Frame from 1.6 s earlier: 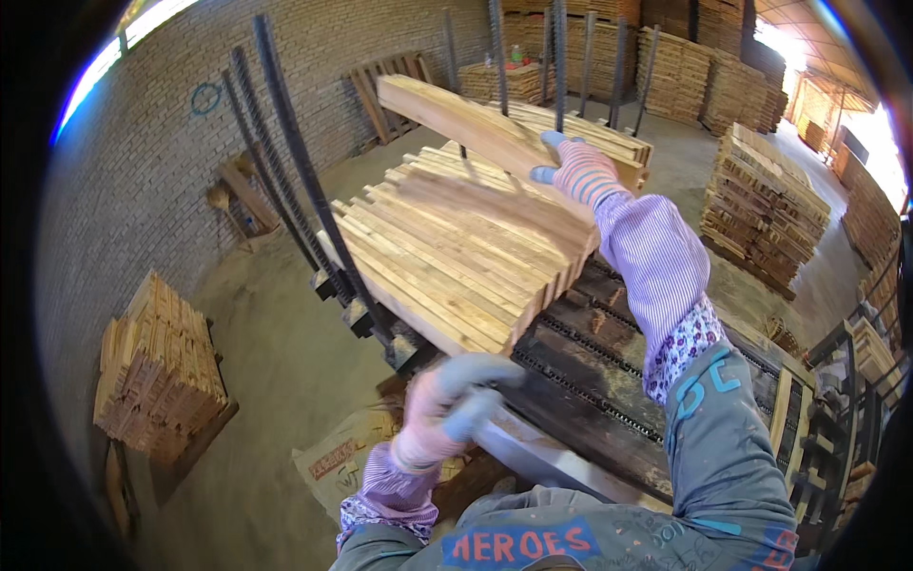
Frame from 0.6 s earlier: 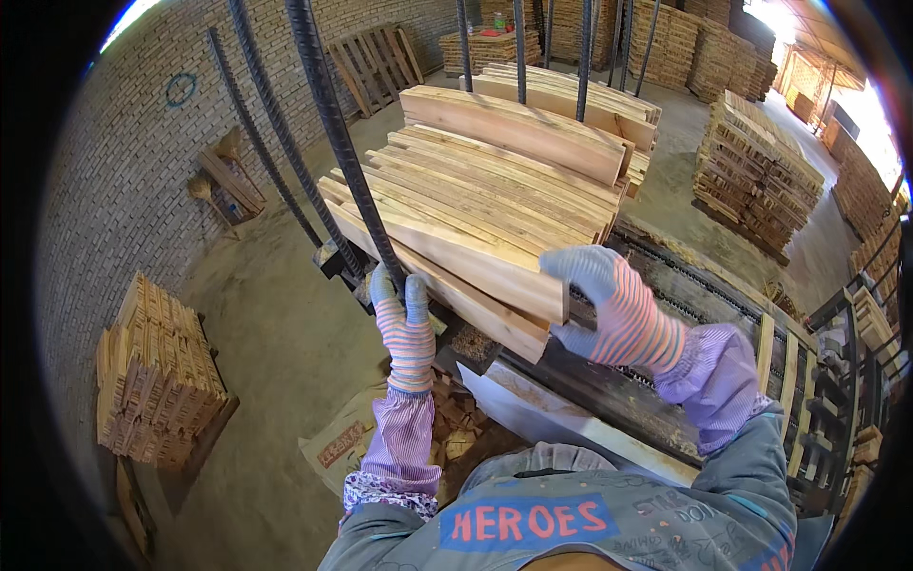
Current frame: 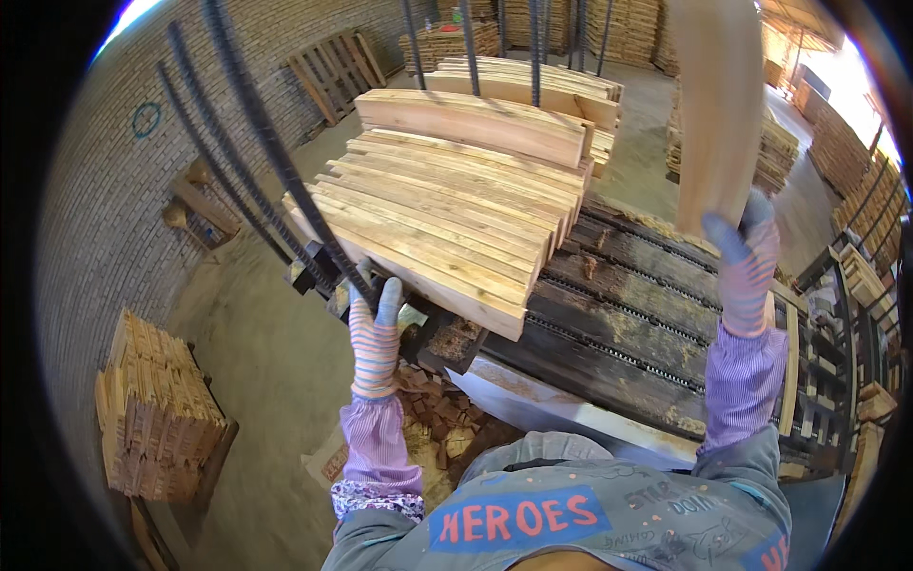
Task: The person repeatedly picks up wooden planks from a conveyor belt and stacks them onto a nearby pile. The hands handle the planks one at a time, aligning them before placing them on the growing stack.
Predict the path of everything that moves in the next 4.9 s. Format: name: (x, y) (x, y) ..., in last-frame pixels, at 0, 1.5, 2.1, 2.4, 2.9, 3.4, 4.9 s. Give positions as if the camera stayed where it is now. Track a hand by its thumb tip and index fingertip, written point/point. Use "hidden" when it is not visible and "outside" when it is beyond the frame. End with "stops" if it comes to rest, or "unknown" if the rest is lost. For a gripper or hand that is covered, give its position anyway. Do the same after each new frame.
wooden plank: (718, 100) (522, 105) stops
bundle of wooden planks: hidden (730, 280) (657, 283) (679, 283) (676, 300) (711, 318) (722, 308)
wooden plank: hidden (714, 303) (714, 303) (714, 303) (702, 306) (772, 333) (835, 341)
left hand: (392, 281)/(371, 258) (378, 283)/(364, 272) (383, 274)/(373, 261) (372, 279)/(360, 267) (458, 337)/(422, 279) (679, 390)/(663, 346) (683, 365)/(676, 320)
right hand: (706, 213)/(721, 174) (583, 112)/(586, 95) (615, 341)/(641, 324) (647, 345)/(670, 331) (638, 338)/(656, 335) (693, 356)/(696, 344) (794, 386)/(811, 370)

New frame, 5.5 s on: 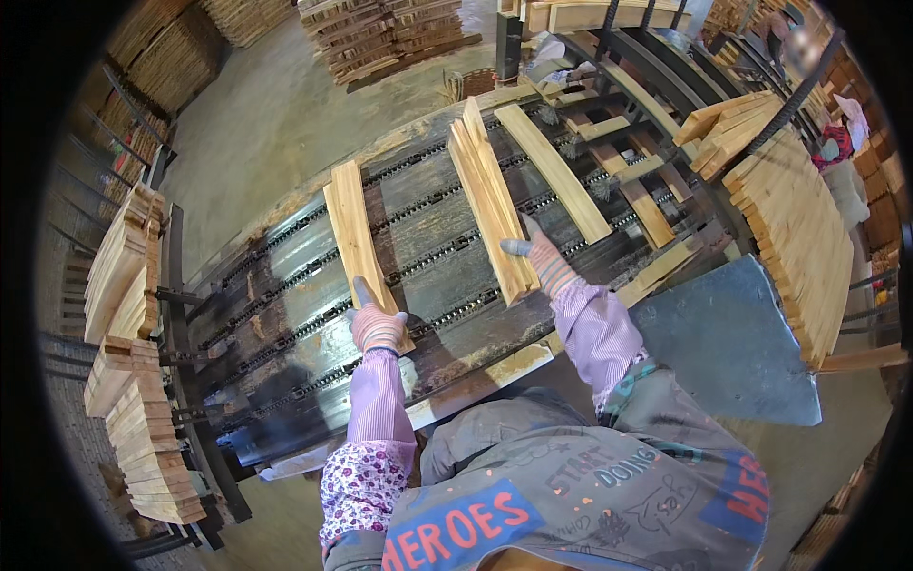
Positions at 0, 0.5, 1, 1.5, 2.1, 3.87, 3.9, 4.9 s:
bundle of wooden planks: (357, 246) (355, 245) (423, 265) (389, 282) (354, 271) (112, 395) stops
wooden plank: (488, 207) (447, 229) (442, 257) (420, 253) (467, 247) (76, 313) (76, 315) (112, 281)
wooden plank: (362, 250) (366, 246) (414, 268) (388, 282) (354, 272) (106, 395) (106, 395) hidden
wooden plank: (553, 171) (553, 171) (553, 171) (553, 171) (553, 171) (553, 171) (553, 171) (254, 304)
wooden plank: hidden hidden hidden (350, 194) (350, 194) (350, 194) (350, 194) (376, 251)
left hand: (403, 320)/(350, 278) (381, 308)/(369, 282) (397, 307)/(413, 293) (370, 320)/(398, 302) (403, 318)/(346, 285) (337, 435)/(322, 408) (342, 436)/(328, 410) (313, 352)/(289, 338)
right hand: (498, 245)/(509, 214) (466, 283)/(473, 242) (439, 319)/(457, 272) (418, 333)/(435, 272) (478, 316)/(490, 264) (112, 274)/(98, 268) (106, 276)/(94, 273) (422, 316)/(437, 272)

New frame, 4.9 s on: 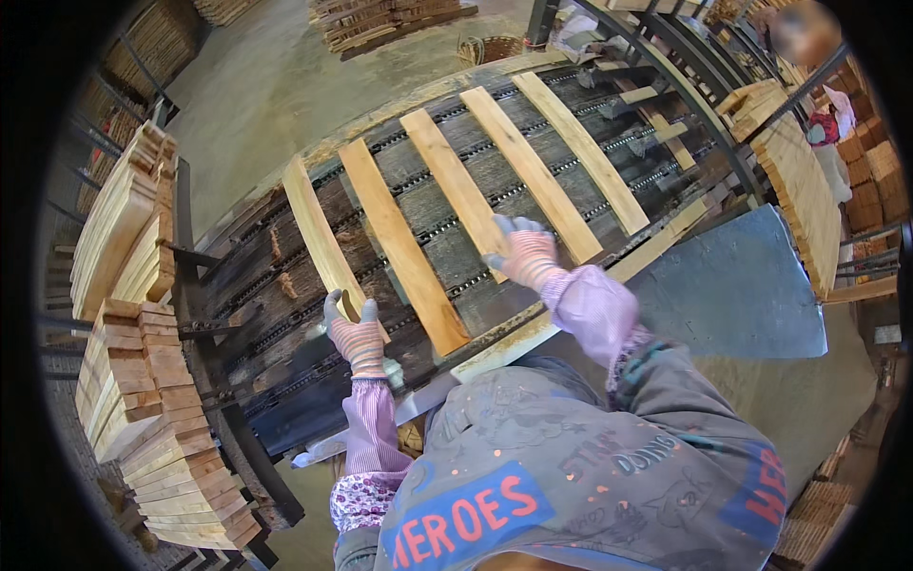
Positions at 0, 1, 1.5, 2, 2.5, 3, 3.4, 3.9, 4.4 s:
wooden plank: (322, 243) (474, 207) (542, 183) (558, 199) (555, 168) (533, 185) (577, 174) (617, 173) (654, 163)
wooden plank: (404, 246) (448, 220) (509, 194) (527, 204) (533, 173) (517, 187) (551, 179) (579, 180) (612, 174)
wooden plank: (456, 188) (531, 159) (567, 179) (576, 193) (572, 168) (553, 180) (598, 165) (624, 166) (667, 158)
wooden plank: (581, 150) (581, 150) (586, 176) (599, 191) (590, 161) (569, 176) (612, 163) (629, 165) (684, 155)
left hand: (369, 304)/(339, 291) (465, 303)/(447, 277) (539, 262)/(511, 235) (594, 275)/(549, 246) (573, 278)/(542, 257) (585, 257)/(545, 242) (612, 240)/(575, 225) (633, 248)/(604, 238) (671, 247)/(630, 229)
right hand: (488, 259)/(500, 217) (541, 238)/(547, 194) (559, 216)/(546, 183) (559, 213)/(528, 228) (555, 235)/(559, 181) (548, 230)/(556, 204) (576, 222)/(570, 189) (606, 200)/(586, 220) (651, 202)/(619, 188)

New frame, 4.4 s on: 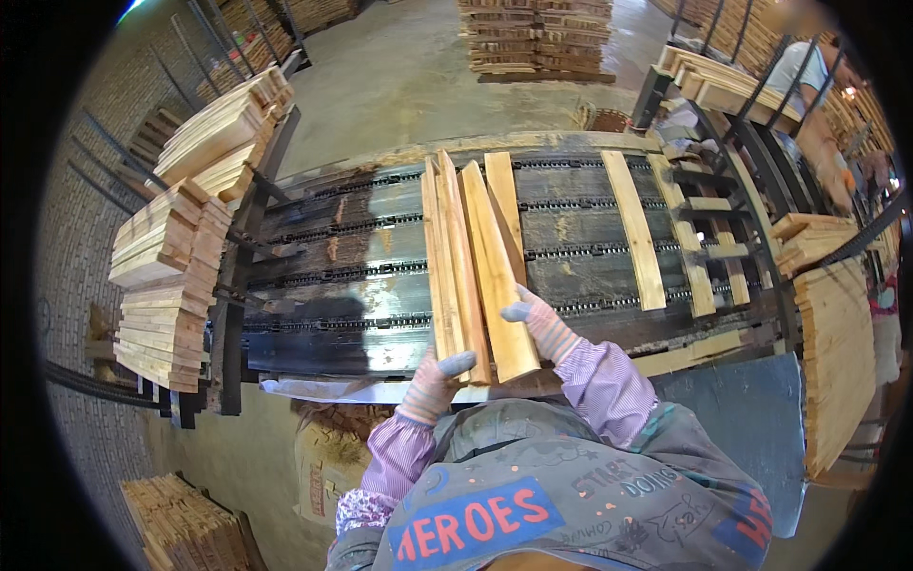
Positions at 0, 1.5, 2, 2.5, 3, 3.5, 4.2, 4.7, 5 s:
wooden plank: (448, 268) (178, 171) stops
wooden plank: (498, 271) (553, 240) (573, 221) (582, 226) (563, 241) (542, 256) (598, 252) (591, 263) (598, 265)
wooden plank: (505, 207) (430, 218) (446, 238) (498, 214) (481, 228) (551, 264) (566, 263) (620, 262) (638, 272)
wooden plank: (633, 228) (633, 228) (633, 228) (633, 228) (530, 227) (625, 257) (622, 256) (668, 257) (684, 266)
left hand: (473, 361)/(464, 326) (450, 297)/(415, 270) (434, 301)/(450, 277) (507, 275)/(488, 248) (490, 291)/(471, 253) (565, 328)/(536, 296) (596, 331)/(574, 320) (641, 327)/(602, 305) (679, 332)/(651, 314)
right hand: (500, 312)/(490, 285) (571, 319)/(577, 269) (590, 318)/(601, 278) (587, 281)/(609, 245) (581, 291)/(583, 252) (555, 316)/(562, 266) (652, 316)/(627, 287) (647, 306)/(626, 307) (669, 308)/(642, 297)

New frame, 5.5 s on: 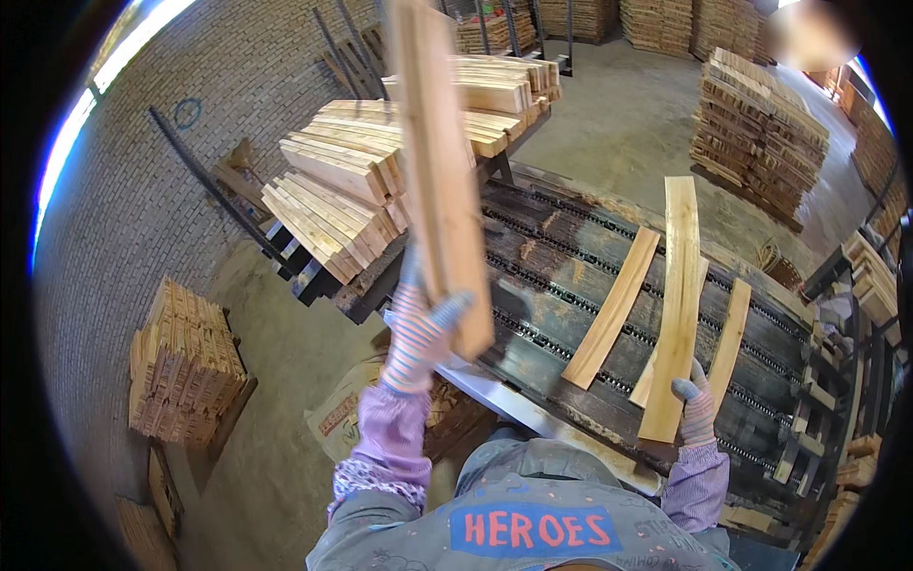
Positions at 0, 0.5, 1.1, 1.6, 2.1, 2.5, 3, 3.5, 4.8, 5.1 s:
wooden plank: (676, 307) (677, 331) (517, 104) (469, 91) (469, 91) hidden hidden hidden hidden hidden
wooden plank: (442, 178) (321, 180) (334, 162) (334, 162) (334, 162) (334, 162) (334, 162) (334, 162) hidden hidden
wooden plank: (451, 178) (328, 171) (334, 172) hidden hidden hidden hidden hidden hidden hidden
wooden plank: (612, 307) (612, 307) (612, 307) (589, 293) (581, 265) (566, 265) (661, 328) (657, 361) (337, 200) (347, 207)
wooden plank: (649, 374) (649, 374) (649, 374) (649, 374) (587, 275) (568, 274) (661, 333) (670, 363) (347, 194) (357, 199)
wooden plank: (729, 343) (729, 343) (729, 343) (729, 343) (632, 283) (741, 347) (699, 355) (701, 382) (386, 64) (394, 71)
left hand: (472, 295)/(432, 234) (340, 164)/(313, 184) (531, 364)/(529, 324) (520, 347)/(529, 319) (553, 333)/(555, 290) (541, 292)/(557, 285) (635, 382)/(649, 367) (638, 410)/(645, 411) (321, 150)/(297, 177) (330, 164)/(296, 169)
right hand: (678, 385)/(677, 353) (690, 397)/(689, 365) (527, 120)/(537, 89) (536, 102)/(538, 76) (596, 334)/(632, 322) (702, 408)/(735, 393) (669, 400)/(686, 383) (675, 426)/(694, 390) (478, 92)/(468, 70) (459, 63)/(466, 51)

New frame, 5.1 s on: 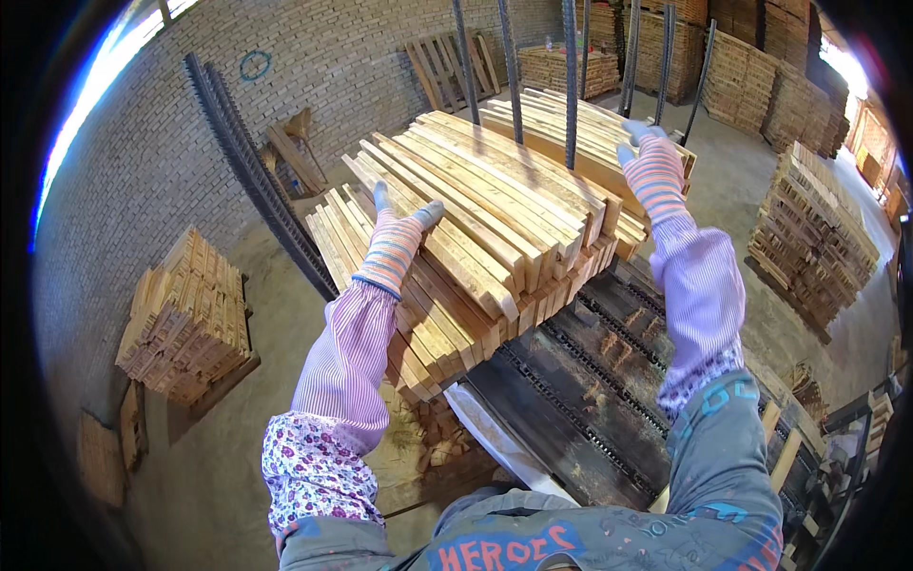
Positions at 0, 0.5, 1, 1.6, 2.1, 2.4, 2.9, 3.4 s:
wooden plank: (428, 246) (431, 230) (432, 206) (461, 229) hidden hidden hidden hidden
wooden plank: (438, 236) (452, 216) (644, 140) (713, 437) (560, 525) (568, 529) (579, 519) (579, 519)
wooden plank: (578, 143) (584, 172) (584, 172) hidden hidden hidden hidden hidden
wooden plank: (758, 494) (758, 494) (758, 494) (758, 494) (663, 364) (682, 392) (681, 400) (692, 422)
wooden plank: (712, 455) (712, 455) (712, 455) (712, 455) (712, 455) (712, 455) (708, 432) (707, 444)
wooden plank: hidden hidden hidden (754, 477) (754, 477) (754, 477) (754, 477) (722, 465)
wooden plank: hidden hidden hidden (776, 524) (776, 524) (776, 524) (776, 524) (808, 492)
left hand: (441, 207)/(382, 186) (442, 206)/(385, 185) (449, 173)/(408, 156) (610, 459)/(618, 419) (593, 412)/(607, 372) (624, 458)/(638, 417) (627, 442)/(631, 413) (609, 481)/(636, 431)
right hand: (618, 143)/(624, 129) (487, 233)/(484, 218) (748, 270)/(725, 178) (708, 514)/(719, 490) outside (614, 567)/(620, 555) (673, 545)/(694, 534) (749, 513)/(769, 510)

